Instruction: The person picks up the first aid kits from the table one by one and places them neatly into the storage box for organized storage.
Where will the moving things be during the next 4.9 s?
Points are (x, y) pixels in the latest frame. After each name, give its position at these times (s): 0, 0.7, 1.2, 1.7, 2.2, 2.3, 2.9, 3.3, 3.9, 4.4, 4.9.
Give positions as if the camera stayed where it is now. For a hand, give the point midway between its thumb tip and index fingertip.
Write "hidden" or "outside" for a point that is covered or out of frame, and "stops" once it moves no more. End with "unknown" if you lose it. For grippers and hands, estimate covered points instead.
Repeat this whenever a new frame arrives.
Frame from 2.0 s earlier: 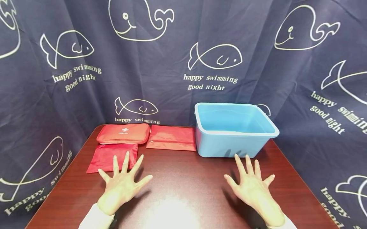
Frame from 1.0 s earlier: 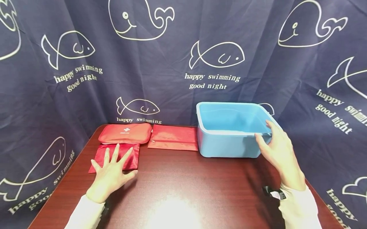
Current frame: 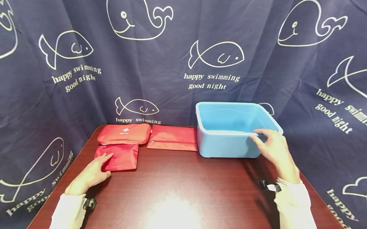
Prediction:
small dark red first aid pouch: (116, 157) (116, 157) (116, 157) (116, 157) (116, 154) (116, 154) (124, 138) (140, 129) (159, 113) (184, 101) (205, 96)
left hand: (114, 165) (113, 167) (113, 165) (112, 165) (112, 163) (111, 161) (111, 147) (129, 136) (148, 120) (174, 107) (195, 101)

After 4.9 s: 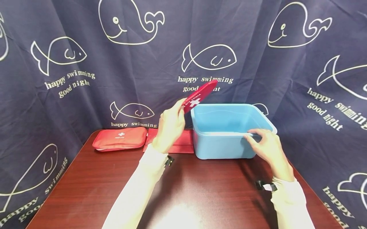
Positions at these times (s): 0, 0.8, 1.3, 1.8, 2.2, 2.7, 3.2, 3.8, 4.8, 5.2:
small dark red first aid pouch: (198, 97) (225, 94) (228, 103) (230, 108) (224, 115) (216, 123) (209, 132) stops
left hand: (188, 103) (215, 98) (221, 105) (223, 110) (225, 116) (218, 110) (192, 112) (148, 124) (121, 131) (121, 136)

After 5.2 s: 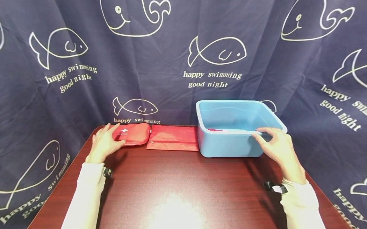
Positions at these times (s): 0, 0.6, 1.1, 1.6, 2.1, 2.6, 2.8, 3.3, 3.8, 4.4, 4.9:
thick red zippered first aid kit: (124, 134) (124, 134) (124, 134) (124, 134) (124, 134) (124, 132) (124, 128) (124, 121) (126, 114) (131, 111) (138, 109)
left hand: (124, 133) (124, 139) (123, 139) (121, 138) (119, 135) (116, 132) (114, 128) (111, 120) (110, 115) (115, 112) (119, 110)

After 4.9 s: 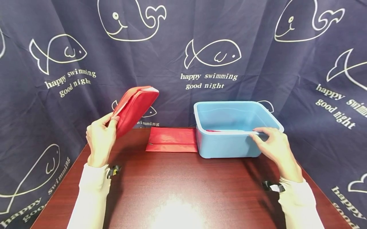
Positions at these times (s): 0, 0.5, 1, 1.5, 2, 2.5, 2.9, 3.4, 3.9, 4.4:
thick red zippered first aid kit: (134, 110) (144, 106) (157, 101) (169, 95) (186, 88) (206, 85) (220, 82) (234, 80) (238, 87) (232, 96)
left hand: (117, 113) (127, 109) (142, 105) (153, 99) (169, 95) (190, 91) (203, 90) (217, 88) (224, 92) (223, 99)

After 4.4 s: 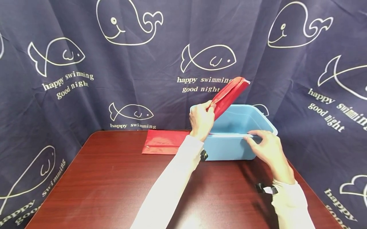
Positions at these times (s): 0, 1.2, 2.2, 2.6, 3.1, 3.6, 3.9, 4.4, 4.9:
thick red zippered first aid kit: (227, 99) (225, 131) stops
left hand: (218, 102) (220, 110) (190, 110) (178, 117) (169, 127) (166, 138) (166, 142) (163, 147) (163, 147)

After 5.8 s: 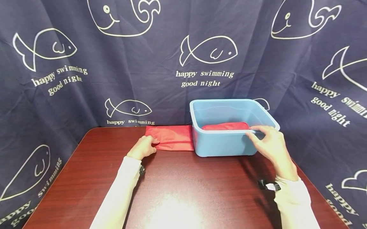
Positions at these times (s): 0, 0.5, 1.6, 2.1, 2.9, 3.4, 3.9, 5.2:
long flat red zipper pouch: (169, 137) (168, 136) (164, 131) (162, 127) (159, 116) (159, 108) (161, 99) (208, 75)
left hand: (160, 146) (158, 144) (149, 130) (145, 125) (139, 117) (137, 113) (139, 106) (187, 84)

